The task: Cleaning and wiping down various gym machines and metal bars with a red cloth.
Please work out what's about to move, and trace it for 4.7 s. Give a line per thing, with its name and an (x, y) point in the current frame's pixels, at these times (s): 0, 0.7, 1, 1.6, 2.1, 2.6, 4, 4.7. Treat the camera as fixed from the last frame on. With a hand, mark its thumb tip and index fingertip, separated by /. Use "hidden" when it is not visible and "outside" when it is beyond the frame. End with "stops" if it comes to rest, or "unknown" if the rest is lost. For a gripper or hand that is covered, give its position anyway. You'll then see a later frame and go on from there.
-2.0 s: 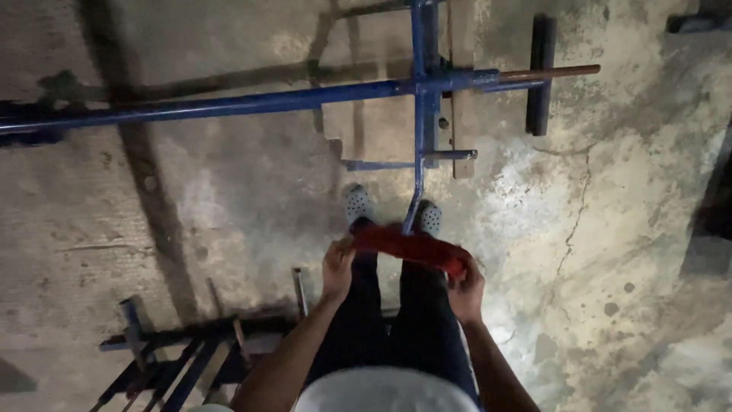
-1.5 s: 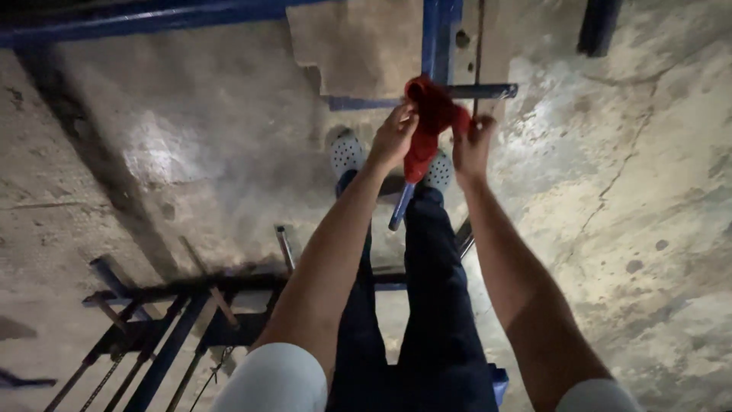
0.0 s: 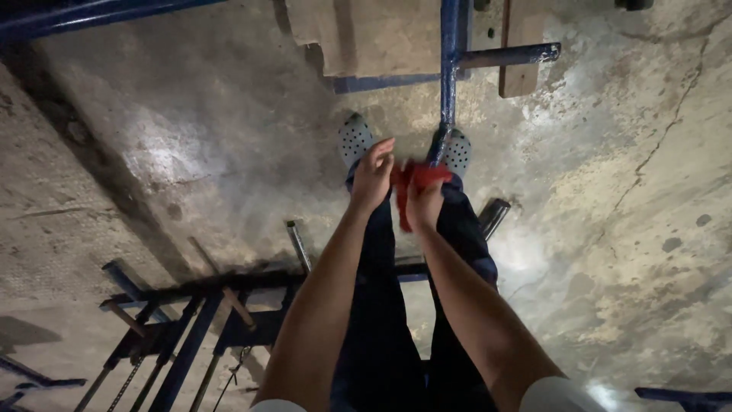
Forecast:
red cloth: (416, 183) (434, 127) (411, 212) (422, 210) (432, 220) (430, 207) (440, 3) (433, 4)
left hand: (391, 152)/(390, 139) (390, 162)/(389, 152) (405, 150)/(402, 138) (416, 154)/(416, 140) (425, 163)/(422, 150) (419, 219)/(410, 213) (455, 121)/(442, 92) (451, 122)/(430, 100)
right hand: (412, 178)/(429, 169) (424, 114)/(448, 111) (404, 209)/(421, 199) (450, 197)/(451, 193) (472, 228)/(458, 222) (446, 211)/(443, 207) (421, 62)/(422, 18) (427, 18)/outside

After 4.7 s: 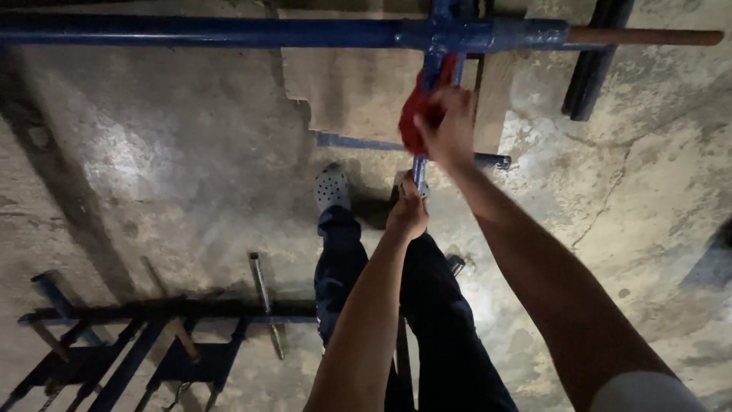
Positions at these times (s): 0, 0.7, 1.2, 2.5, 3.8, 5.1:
red cloth: (423, 112) (417, 164) (449, 148) (464, 43) (533, 50) (538, 58)
left hand: (427, 200)/(410, 178) (428, 202)/(409, 175) (426, 198)/(412, 176) (464, 57)/(451, 13) (457, 20)/outside (468, 11)/outside
right hand: (417, 122)/(435, 100) (411, 160)/(437, 133) (446, 166)/(448, 135) (457, 83)/(475, 36) (516, 45)/(514, 45) (588, 58)/(559, 19)

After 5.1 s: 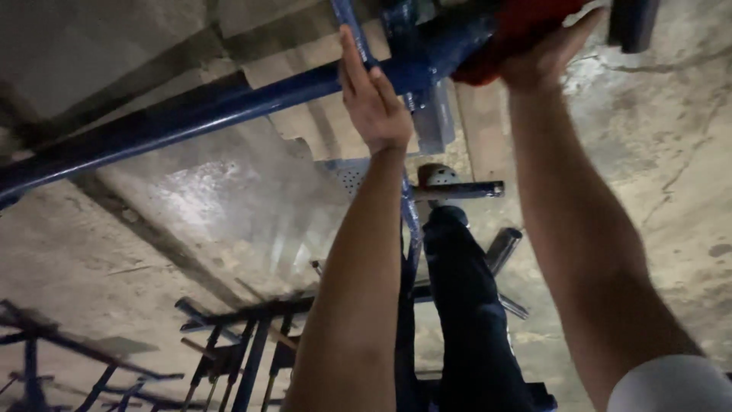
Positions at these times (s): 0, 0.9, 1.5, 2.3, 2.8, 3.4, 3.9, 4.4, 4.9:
red cloth: (517, 32) (492, 66) (502, 142) (336, 128) (383, 108) (369, 89) (379, 101) (354, 95) (347, 86)
left hand: (370, 71)/(344, 29) (377, 79)/(351, 35) (373, 76)/(350, 41) (310, 141)/(329, 122) (373, 93)/(385, 85) (396, 90)/(380, 65) (380, 90)/(376, 72) (381, 105)/(364, 61) (354, 101)/(350, 63)
right hand: (588, 14)/outside (500, 25)/(511, 7) (556, 127)/(527, 121) (433, 63)/(447, 66) unknown

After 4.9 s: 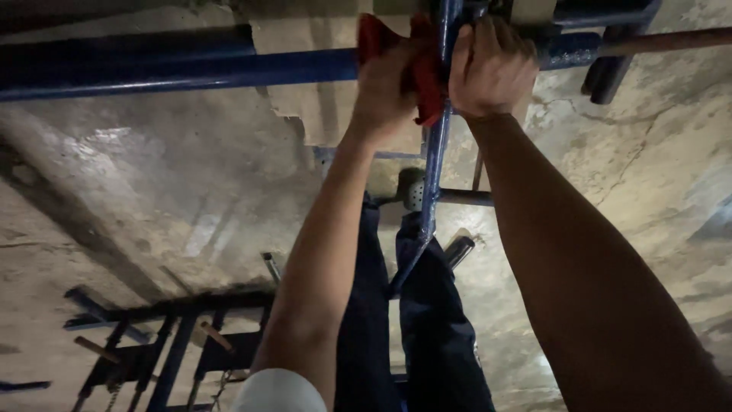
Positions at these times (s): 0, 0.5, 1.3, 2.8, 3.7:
red cloth: (406, 63) (463, 11) (478, 14) (376, 84) (351, 60)
left hand: (407, 80)/(419, 39) outside outside (381, 87)/(398, 50) (362, 88)/(348, 43)
right hand: (468, 26)/(475, 29) (462, 39)/(466, 42) (463, 46)/(472, 40) (482, 61)/(487, 52) (479, 44)/(488, 35)

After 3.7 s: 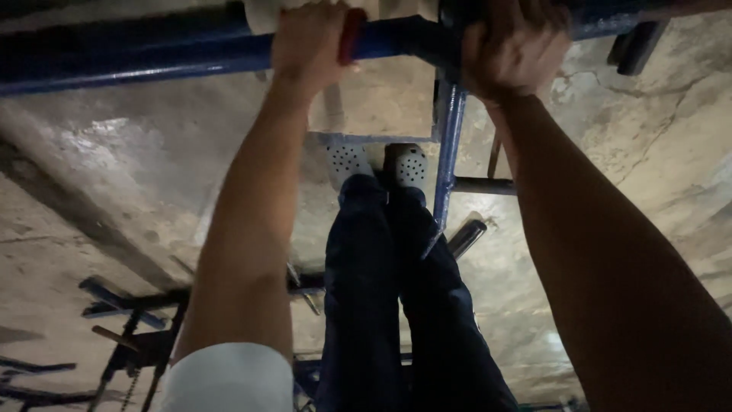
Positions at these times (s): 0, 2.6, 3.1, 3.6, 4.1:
red cloth: (348, 37) hidden (70, 67) (57, 73) outside
right hand: (488, 14)/(499, 2) (139, 101)/(139, 57) (122, 91)/(139, 59) (101, 91)/(117, 62) (23, 120)/outside

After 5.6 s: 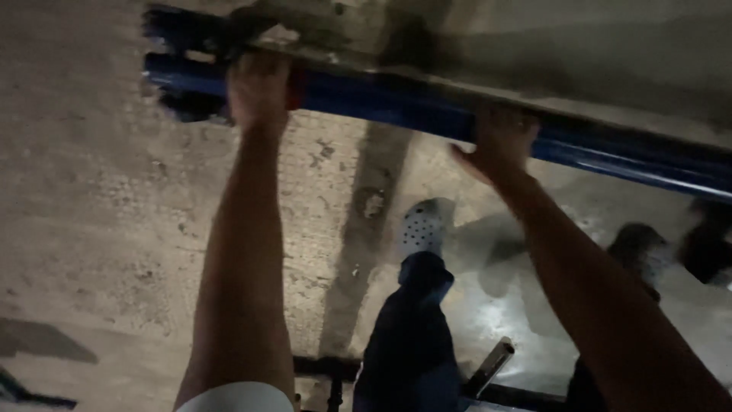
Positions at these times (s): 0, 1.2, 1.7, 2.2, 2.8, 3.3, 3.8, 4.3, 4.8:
red cloth: (288, 87) (412, 110) (675, 174) outside outside outside outside (714, 349) hidden
left hand: (262, 91)/(263, 66) (452, 141)/(445, 102) (647, 169)/(667, 163) (715, 200)/(689, 169) outside outside (711, 289)/(698, 245) outside/(618, 393) outside
right hand: (450, 150)/(482, 101) (449, 147)/(468, 113) (684, 185)/(718, 161) outside outside outside outside outside unknown

